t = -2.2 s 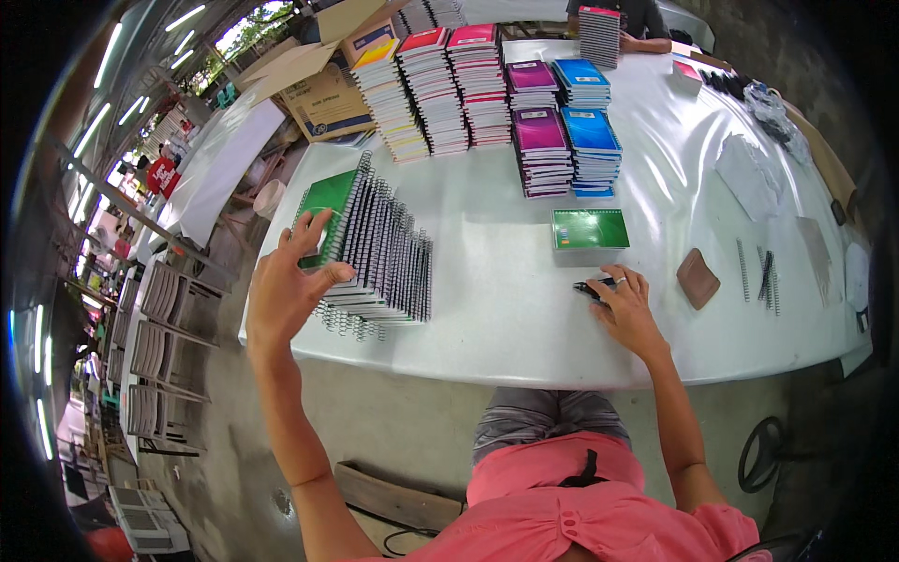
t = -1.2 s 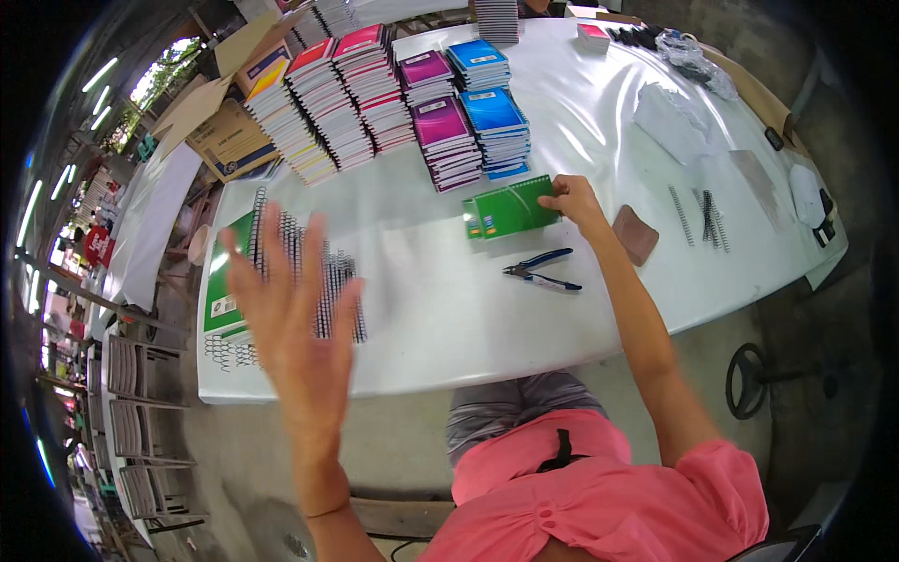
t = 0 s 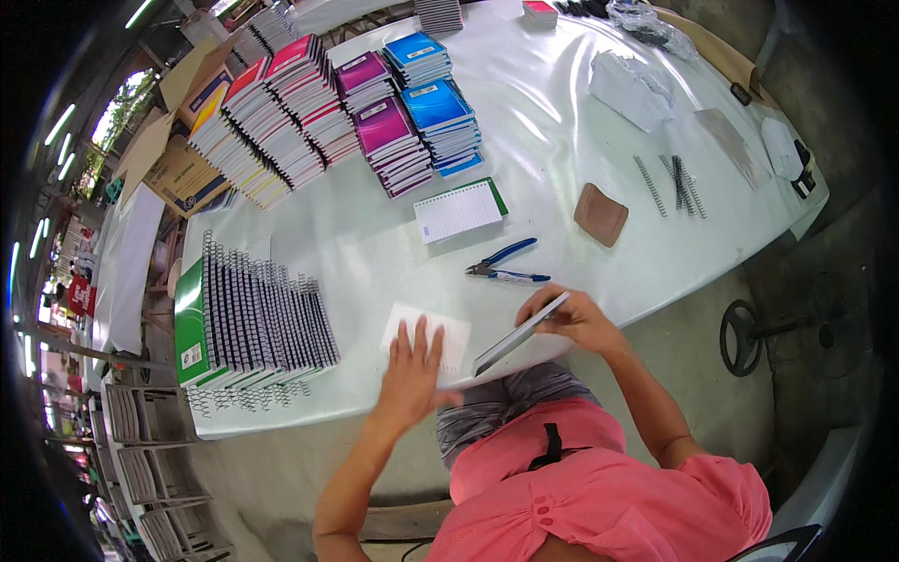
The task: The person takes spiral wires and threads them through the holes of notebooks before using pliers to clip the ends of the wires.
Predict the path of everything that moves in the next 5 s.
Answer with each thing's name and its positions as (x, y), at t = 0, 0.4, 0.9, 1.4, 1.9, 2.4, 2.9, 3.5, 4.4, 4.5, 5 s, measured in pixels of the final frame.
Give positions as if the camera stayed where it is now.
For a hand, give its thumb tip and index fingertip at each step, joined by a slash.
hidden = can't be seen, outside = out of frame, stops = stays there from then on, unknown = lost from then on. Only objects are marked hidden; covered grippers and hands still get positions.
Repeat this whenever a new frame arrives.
green spiral notebook: (520, 334) (538, 305) (466, 321) (456, 325) (447, 329) (447, 327) (445, 331) stops
loose green cover sheet with white back: (427, 339) (407, 293) (469, 221) (452, 225) stops
black spiral wire: (650, 185) (650, 185) (650, 185) (652, 169) (561, 265) (520, 285) (538, 295) (533, 292) (532, 308) (522, 310) (521, 305)
brown pad: (601, 215) (601, 215) (601, 215) (601, 215) (601, 215) (601, 215) (601, 215) (601, 215) (601, 215) (601, 215) (519, 272)
left hand: (450, 377)/(443, 331) (416, 297)/(442, 264) (483, 254)/(480, 198) (473, 320)/(480, 281) (477, 315)/(472, 274) (481, 315)/(475, 272) (485, 321)/(485, 273) (474, 325)/(478, 271) (472, 317)/(470, 272) (481, 326)/(478, 277) (471, 336)/(456, 277)
right hand: (534, 335)/(531, 320) (554, 308)/(555, 290) (490, 323)/(487, 301) (629, 153)/(636, 148) (515, 289)/(504, 276) (498, 306)/(490, 294) (504, 315)/(498, 305) (491, 321)/(488, 305) (486, 329)/(488, 316) (493, 326)/(492, 308) (547, 283)/(514, 265)

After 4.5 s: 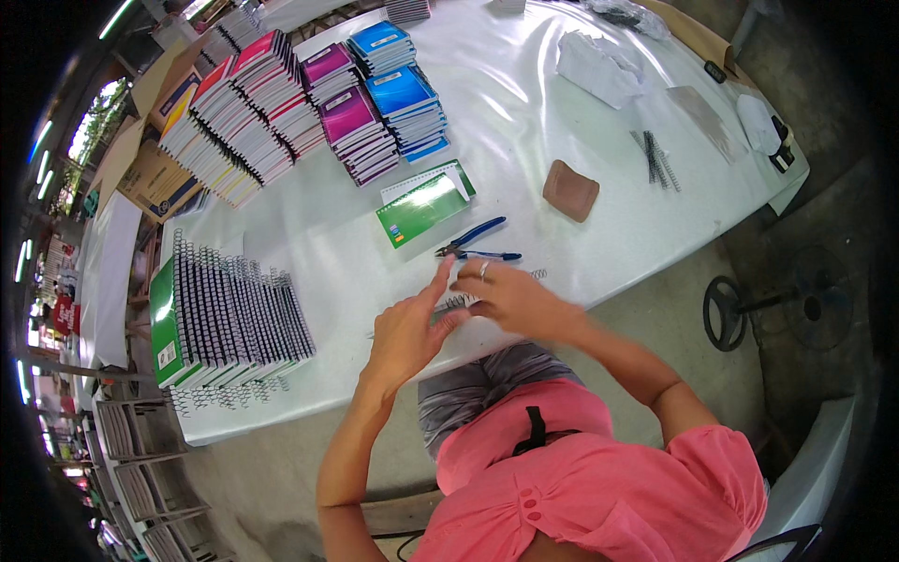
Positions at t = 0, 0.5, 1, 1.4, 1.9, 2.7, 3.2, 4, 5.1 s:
black spiral wire: (494, 288) (494, 282) (481, 277) (470, 288) (450, 292) (449, 295) (456, 288) (464, 273) (471, 281)
brown pad: (570, 191) (489, 249) (451, 274) (442, 281) (439, 278) (428, 282) (428, 275) (441, 239) (441, 239)
left hand: (455, 307)/(450, 258) (446, 318)/(427, 259) (434, 316)/(406, 243) (435, 316)/(399, 241) (431, 317)/(396, 242) (416, 315)/(371, 268) (417, 311)/(377, 267) (423, 317)/(412, 287) (418, 311)/(409, 288)
right hand: (467, 307)/(465, 288) (518, 259)/(485, 243) (457, 266)/(432, 268) (451, 287)/(435, 281) (441, 284)/(421, 279) (434, 288)/(411, 286) (430, 286)/(415, 278) (430, 305)/(420, 296) (424, 304)/(410, 299)

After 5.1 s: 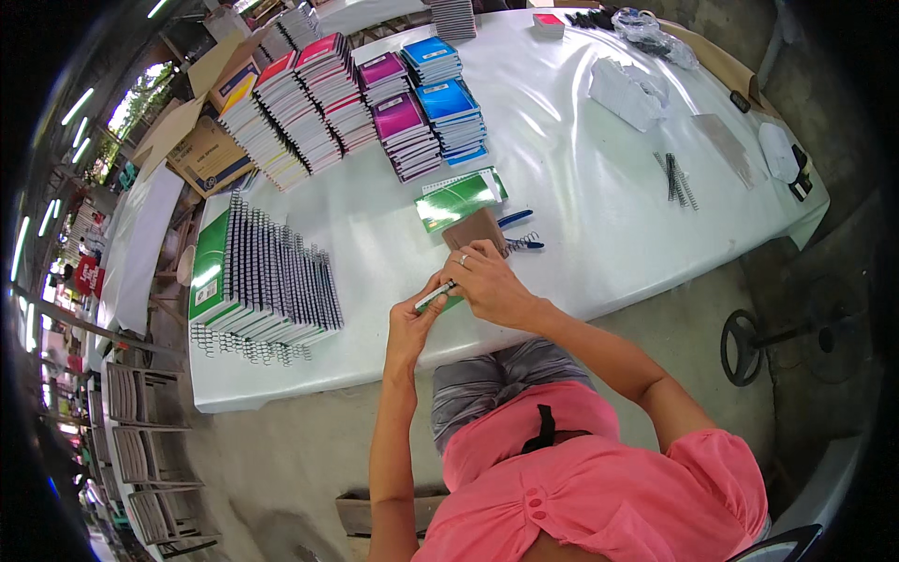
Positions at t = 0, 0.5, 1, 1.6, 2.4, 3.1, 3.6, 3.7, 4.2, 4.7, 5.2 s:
black spiral wire: (497, 259) (497, 254) (498, 259) (496, 262) (492, 281) (488, 292) (487, 278) (487, 281) (490, 292) (493, 290) (496, 277)
brown pad: (473, 233) (473, 233) (473, 233) (473, 233) (473, 233) (474, 247) (474, 247) (473, 248) (460, 276) (459, 277) (452, 237)
left hand: (446, 297)/(440, 277) (446, 296)/(440, 278) (448, 300)/(440, 281) (450, 300)/(446, 277) (447, 309)/(439, 279) (443, 315)/(444, 280) (448, 303)/(426, 259) (450, 307)/(427, 259) (447, 300)/(408, 260) (451, 307)/(420, 268) (450, 308)/(430, 272)
right hand: (453, 290)/(440, 282) (459, 288)/(440, 282) (462, 292)/(443, 285) (460, 292)/(455, 282) (455, 300)/(442, 290) (480, 258)/(464, 240) (506, 268)/(468, 237) (504, 271)/(469, 237) (472, 274)/(448, 270) (473, 278)/(453, 274) (448, 314)/(446, 290)

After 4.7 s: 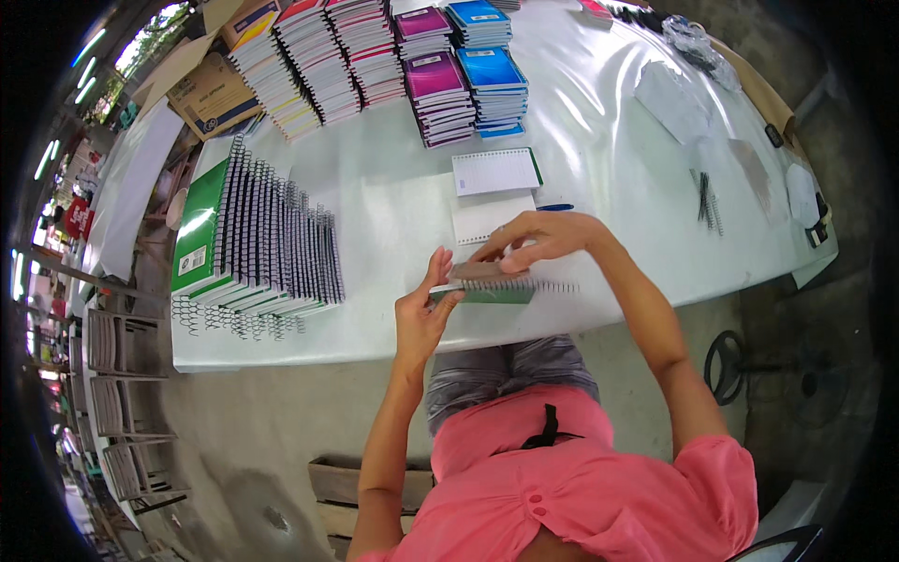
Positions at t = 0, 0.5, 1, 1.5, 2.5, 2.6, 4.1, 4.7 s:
blue-handled pliers: (551, 209) (551, 209) (551, 209) (551, 209) (551, 209) (551, 209) (551, 209) (568, 237)
green spiral notebook: (482, 291) (470, 294) (468, 291) (470, 288) (474, 292) (474, 292) (485, 276) (436, 241)
black spiral wire: (517, 285) (521, 272) (521, 274) (521, 264) (515, 279) (514, 278) (489, 265) (454, 246)
brown pad: (487, 270) (488, 224) (488, 224) (488, 224) (488, 224) (488, 224) (602, 189) (629, 200)
left hand: (466, 296)/(438, 249) (465, 298)/(448, 254) (462, 294)/(447, 253) (458, 290)/(448, 254) (456, 283)/(429, 242) (453, 285)/(429, 243) (458, 287)/(454, 257) (462, 279)/(450, 242)
right hand: (501, 272)/(476, 261) (465, 305)/(467, 279) (470, 293)/(467, 283) (475, 286)/(467, 277) (477, 289)/(478, 280) (478, 288)/(479, 278) (597, 220)/(590, 191) (557, 244)/(551, 207)

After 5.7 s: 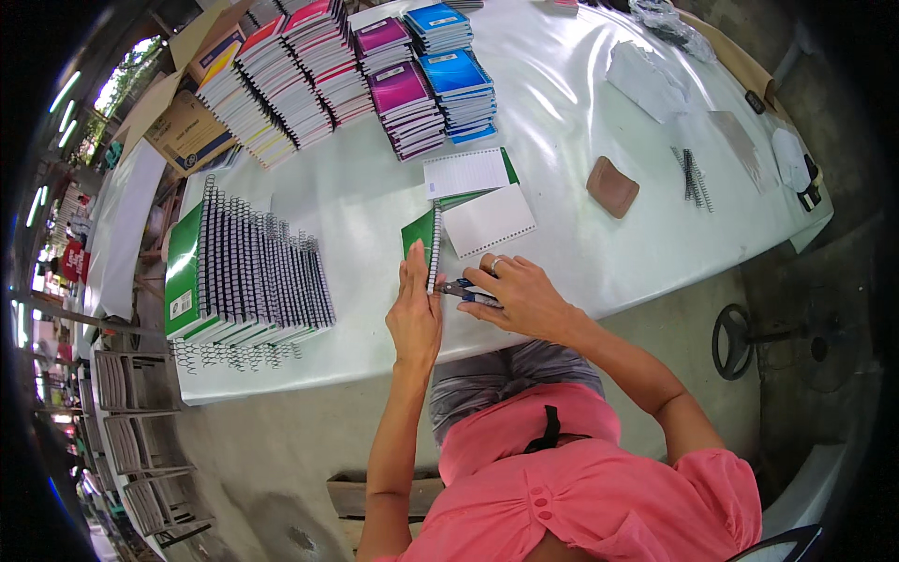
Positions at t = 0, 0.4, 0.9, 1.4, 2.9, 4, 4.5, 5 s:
blue-handled pliers: (469, 292) (466, 289) (571, 230) stops
green spiral notebook: (421, 244) (416, 256) (127, 246) (167, 283) (178, 269) stops
loose green cover sheet with white back: (489, 221) (489, 221) (489, 221) (489, 221) (464, 176) (465, 253) (453, 287) (473, 286)
black spiral wire: (435, 249) (422, 257) (114, 234) (190, 254) (200, 252) stops
green unbound notebook: (466, 173) (466, 173) (466, 173) (466, 173) (464, 177) (467, 248) (454, 282) (459, 286)
left hand: (440, 280)/(415, 243) (410, 288)/(398, 244) (120, 310)/(94, 241) (141, 260)/(140, 232) (413, 220)/(397, 187) (429, 271)/(395, 221) (463, 289)/(397, 221) (483, 287)/(489, 244)
right hand: (464, 310)/(473, 281) (468, 305)/(477, 300) (386, 292)/(371, 229) (222, 256)/(184, 275) (511, 175)/(494, 164) (488, 252)/(490, 233) (477, 285)/(479, 267) (639, 150)/(651, 136)

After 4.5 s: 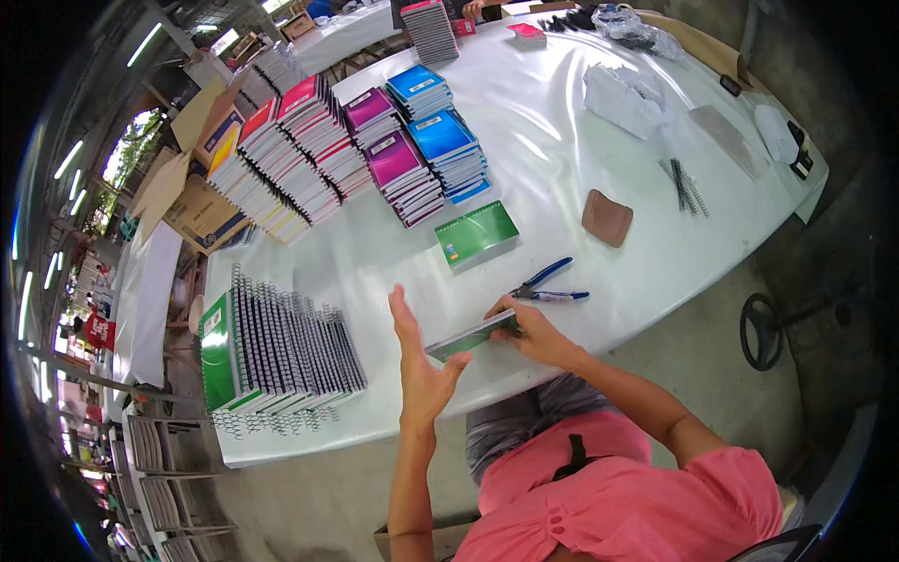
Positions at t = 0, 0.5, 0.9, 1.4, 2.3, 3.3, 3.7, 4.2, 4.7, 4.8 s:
loose green cover sheet with white back: (472, 340) (491, 337) (497, 336) (495, 333) (496, 330) (497, 327) (497, 327) (498, 327) hidden hidden
black spiral wire: hidden hidden (671, 187) (629, 154) (548, 291) (544, 286) (545, 285) (541, 295) (542, 318) (536, 315)
bunch of black spiral wires: (684, 185) (684, 185) (681, 197) (654, 183) (653, 195) stops
left hand: (477, 344)/(409, 291) (499, 337)/(498, 296) (496, 341)/(500, 300) (493, 339)/(494, 296) (499, 329)/(491, 294) (498, 327)/(490, 294) (497, 326)/(487, 297) (496, 326)/(488, 294) (518, 332)/(510, 296) (516, 331)/(508, 293)
right hand: (493, 335)/(493, 318) (626, 174)/(635, 157) (646, 175)/(657, 165) (634, 154)/(631, 146) (515, 310)/(502, 304) (518, 310)/(508, 299) (517, 310)/(511, 298) (525, 314)/(520, 306) (524, 324)/(522, 315) (526, 326)/(522, 316)

